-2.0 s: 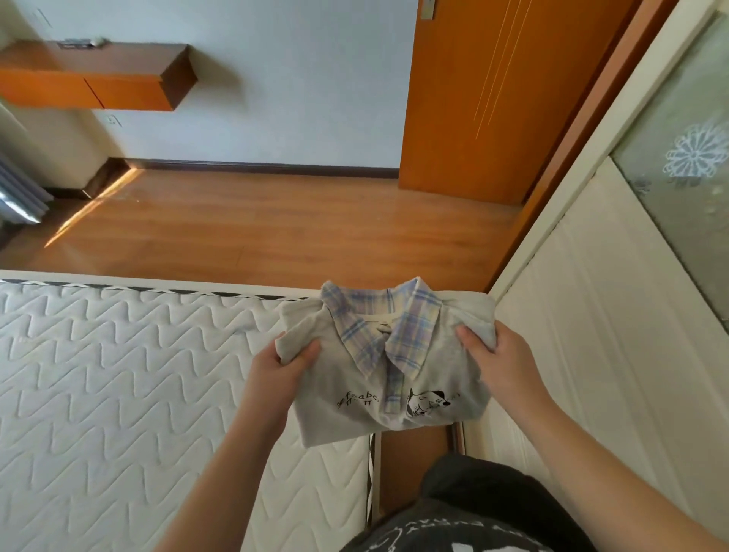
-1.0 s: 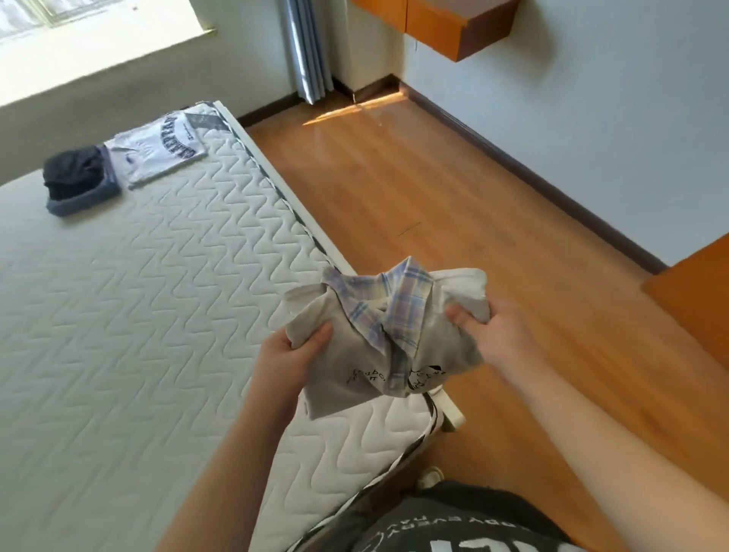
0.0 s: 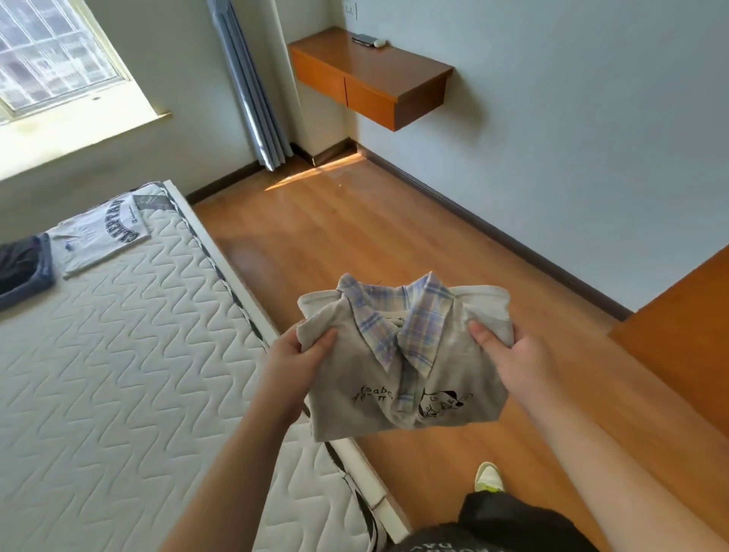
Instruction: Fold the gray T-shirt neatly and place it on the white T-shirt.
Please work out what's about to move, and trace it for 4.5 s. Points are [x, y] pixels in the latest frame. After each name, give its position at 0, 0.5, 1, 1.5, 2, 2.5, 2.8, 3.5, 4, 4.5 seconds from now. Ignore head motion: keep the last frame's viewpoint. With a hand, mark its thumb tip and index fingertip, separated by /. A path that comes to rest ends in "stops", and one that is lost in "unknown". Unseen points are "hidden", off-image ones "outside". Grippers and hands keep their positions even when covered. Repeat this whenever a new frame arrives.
gray T-shirt with plaid collar: [406, 364] [511, 242] [436, 204] [312, 142] [283, 78] [235, 73] [190, 69] [131, 77] [98, 93] [79, 125]
left hand: [335, 333]/[337, 330] [444, 220]/[441, 216] [360, 194]/[358, 189] [255, 141]/[256, 139] [239, 73]/[238, 73] [192, 73]/[193, 71] [151, 69]/[152, 68] [97, 80]/[95, 79] [74, 107]/[65, 103] [67, 143]/[57, 137]
right hand: [471, 317]/[470, 321] [562, 200]/[556, 203] [473, 150]/[467, 156] [343, 100]/[339, 100] [305, 50]/[301, 48] [246, 44]/[244, 48] [202, 45]/[198, 44] [133, 61]/[127, 58] [89, 76]/[87, 79] [67, 109]/[65, 111]

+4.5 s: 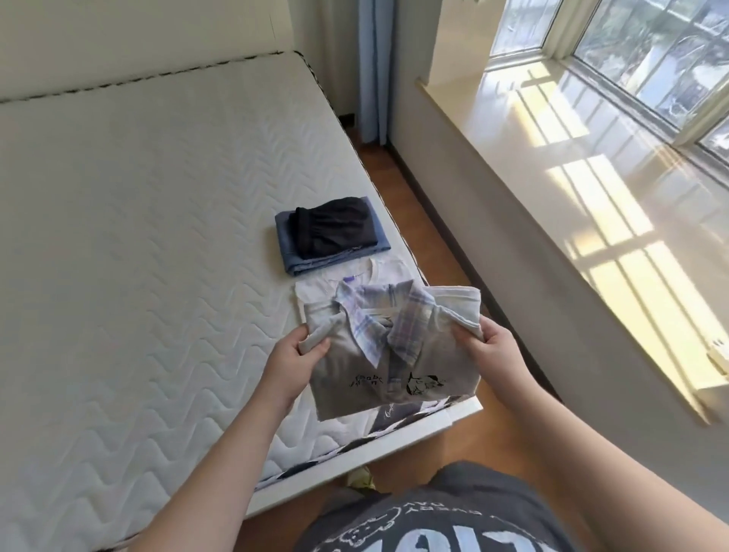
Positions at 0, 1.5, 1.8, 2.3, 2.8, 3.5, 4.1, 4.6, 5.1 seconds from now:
gray T-shirt with plaid collar: [392, 353] [367, 313] [367, 315] [366, 315] [366, 314] [363, 305] [365, 311] stops
left hand: [329, 340]/[333, 326] [316, 294]/[309, 289] [313, 291]/[305, 290] [304, 284]/[300, 293] [325, 276]/[315, 273] [328, 278]/[325, 278] [373, 329]/[365, 315] [333, 374]/[320, 371] [323, 377]/[323, 390]
right hand: [452, 322]/[446, 318] [392, 269]/[392, 268] [385, 267]/[389, 269] [388, 259]/[392, 264] [365, 263]/[365, 258] [367, 268]/[368, 267] [401, 304]/[401, 295] [426, 337]/[433, 331] [429, 331]/[437, 339]

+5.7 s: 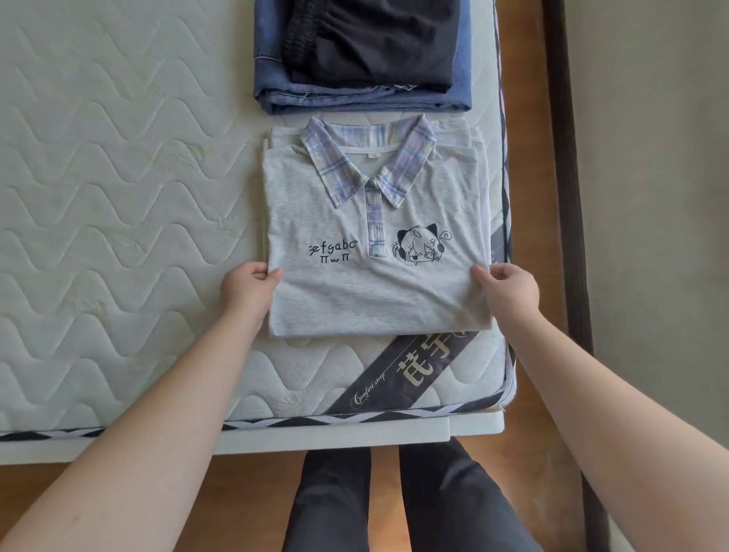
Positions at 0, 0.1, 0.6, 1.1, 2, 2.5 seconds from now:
left hand: [281, 270]/[273, 268] [278, 269]/[271, 268] [278, 186]/[267, 182] [272, 165]/[265, 157] [346, 273]/[317, 236] [320, 339]/[295, 305]
right hand: [474, 264]/[480, 272] [474, 266]/[481, 275] [465, 195]/[478, 186] [471, 150]/[474, 150] [407, 254]/[430, 220] [405, 321]/[418, 283]

